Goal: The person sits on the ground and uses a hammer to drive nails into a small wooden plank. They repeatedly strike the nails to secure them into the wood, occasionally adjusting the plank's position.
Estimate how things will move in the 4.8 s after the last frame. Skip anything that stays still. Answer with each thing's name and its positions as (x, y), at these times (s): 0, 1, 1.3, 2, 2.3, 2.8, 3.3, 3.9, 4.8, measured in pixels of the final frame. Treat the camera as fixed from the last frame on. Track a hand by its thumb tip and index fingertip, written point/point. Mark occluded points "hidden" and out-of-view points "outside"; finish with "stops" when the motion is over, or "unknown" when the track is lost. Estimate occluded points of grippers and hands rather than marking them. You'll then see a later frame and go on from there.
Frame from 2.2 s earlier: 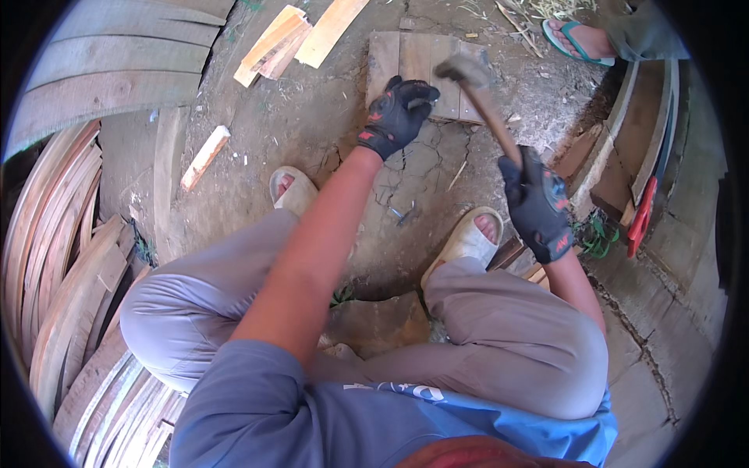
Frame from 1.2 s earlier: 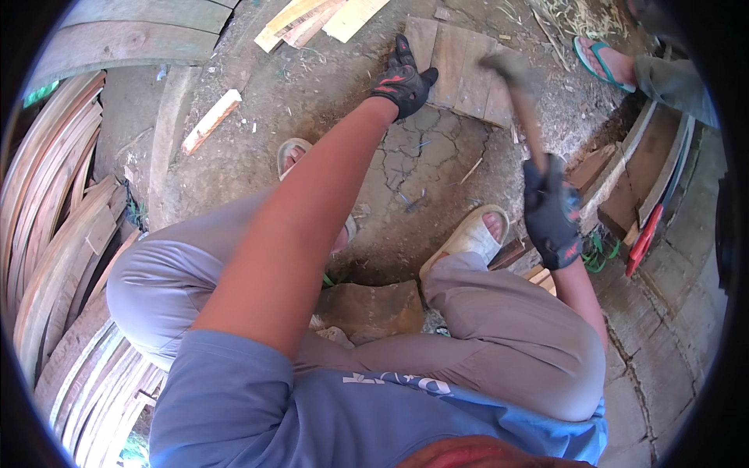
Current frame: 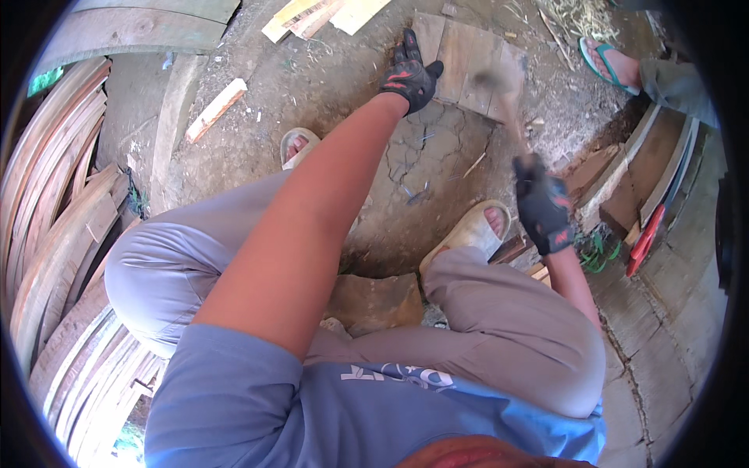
claw hammer with wooden handle: (511, 117) (585, 113) (534, 117) (506, 120) (498, 131) (500, 128) (510, 120) (513, 172) (511, 174)
right hand: (522, 167)/(528, 158) (540, 166)/(539, 161) (529, 172)/(531, 171) (518, 164)/(527, 169) (510, 173)/(520, 177) (511, 168)/(524, 177) (514, 168)/(520, 163) (506, 205)/(505, 208) (506, 206)/(504, 210)

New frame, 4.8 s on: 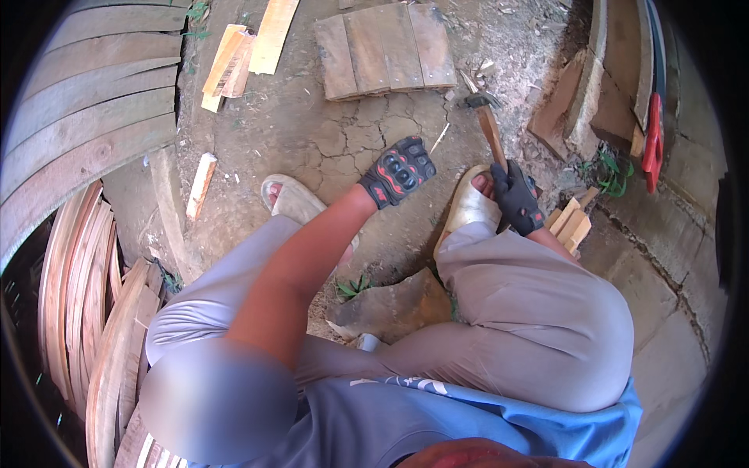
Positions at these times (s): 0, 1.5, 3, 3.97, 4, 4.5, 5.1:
claw hammer with wooden handle: (489, 131) (512, 98) (404, 79) (413, 34) (416, 43) (405, 87) (425, 39)
left hand: (420, 176)/(428, 170) (362, 84)/(352, 77) (377, 85)/(376, 81) (365, 94)/(332, 56) (365, 94)/(333, 55) (360, 90)/(333, 54) (353, 93)/(330, 58)
right hand: (496, 167)/(498, 171) (511, 146)/(511, 152) (447, 117)/(458, 108) (454, 108)/(459, 94) (452, 110)/(457, 97) (453, 123)/(459, 113) (447, 112)/(458, 99)

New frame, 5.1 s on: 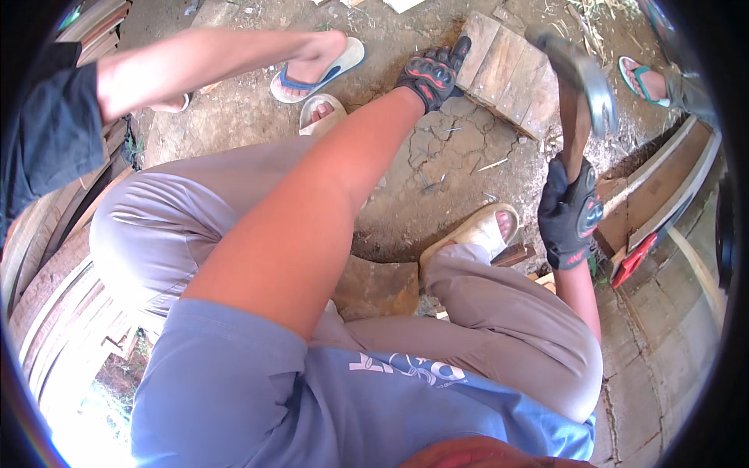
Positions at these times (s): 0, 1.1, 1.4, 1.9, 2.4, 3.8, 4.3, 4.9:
claw hammer with wooden handle: (576, 108) (565, 112) (534, 115) (572, 114) (529, 125) (521, 112) (513, 121) (505, 182)
left hand: (451, 80)/(461, 41) (462, 83)/(467, 41) (461, 80)/(468, 41) (456, 74)/(465, 41) (457, 76)/(469, 43) (458, 82)/(471, 46) (460, 85)/(465, 42) (406, 164)/(419, 147)
right hand: (551, 163)/(561, 160) (552, 164)/(561, 164) (541, 166)/(551, 166) (537, 161)/(544, 157) (528, 170)/(538, 170) (532, 165)/(543, 165) (519, 166)/(526, 168) (495, 216)/(499, 216)

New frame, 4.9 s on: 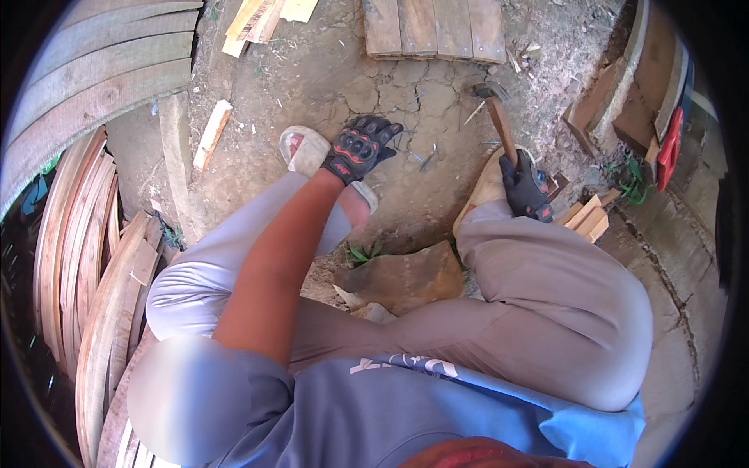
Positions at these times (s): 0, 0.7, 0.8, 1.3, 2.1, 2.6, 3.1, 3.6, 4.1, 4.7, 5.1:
left hand: (394, 152)/(398, 129) (394, 153)/(403, 136) (393, 151)/(402, 136) (393, 151)/(398, 143) (389, 155)/(391, 151) (390, 159)/(398, 149) (391, 164)/(396, 159) (394, 167)/(395, 160) (355, 88)/(354, 81) (361, 40)/(354, 36) (362, 40)/(355, 32)

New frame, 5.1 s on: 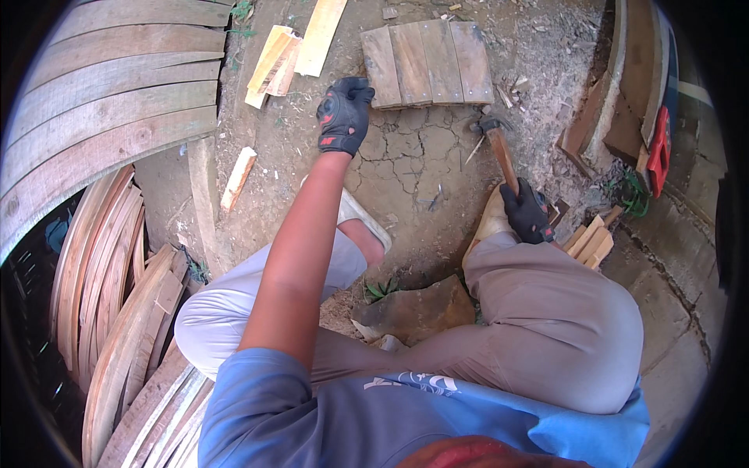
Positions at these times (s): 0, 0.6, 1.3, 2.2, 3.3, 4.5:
claw hammer with wooden handle: (501, 152) (501, 152) (413, 88) (414, 98) (410, 100) (430, 52)
small metal nail: (373, 94) (376, 93) (396, 97) (395, 96) (396, 100) hidden
left hand: (368, 93)/(362, 85) (373, 95)/(367, 87) (393, 99)/(384, 97) (394, 96)/(387, 89) (385, 96)/(381, 89) (434, 67)/(411, 75)
right hand: (504, 188)/(511, 193) (504, 188)/(511, 191) (455, 127)/(465, 119) (455, 125)/(461, 115) (451, 132)/(458, 124) (465, 109)/(474, 100)

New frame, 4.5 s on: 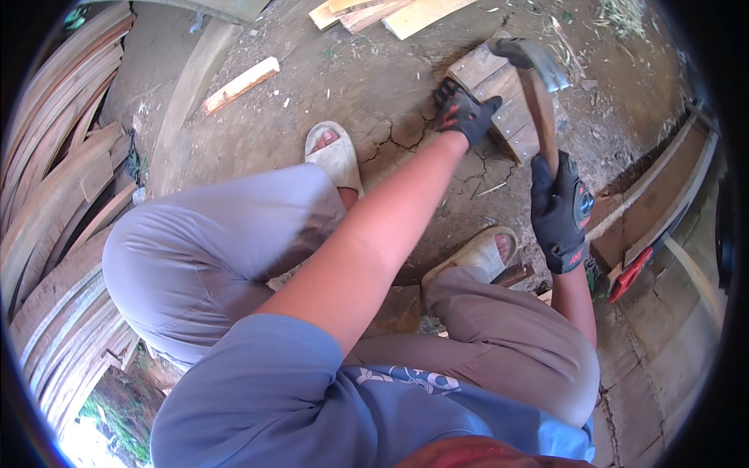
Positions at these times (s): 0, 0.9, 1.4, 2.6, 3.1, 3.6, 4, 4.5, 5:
claw hammer with wooden handle: (540, 103) (569, 142) (537, 72) (534, 72) (582, 86) (538, 81) (515, 78) (550, 58) (567, 93)
small slatted wooden panel: (506, 99) (524, 104) (524, 96) (518, 95) (524, 98) (522, 92) (530, 97) (517, 87) (526, 95)
left hand: (502, 102)/(470, 92) (512, 100)/(477, 66) (527, 158)/(477, 94) (523, 153)/(474, 96) (515, 150)/(476, 100) (520, 147)/(477, 96) (518, 146)/(477, 97) (509, 147)/(467, 92) (520, 148)/(481, 99)
right hand: (537, 164)/(544, 160) (551, 180)/(545, 186) (541, 117)/(548, 125) (535, 113)/(544, 115) (544, 117)/(548, 115) (536, 123)/(543, 127) (527, 122)/(534, 120) (532, 107)/(539, 113) (544, 121)/(553, 122)

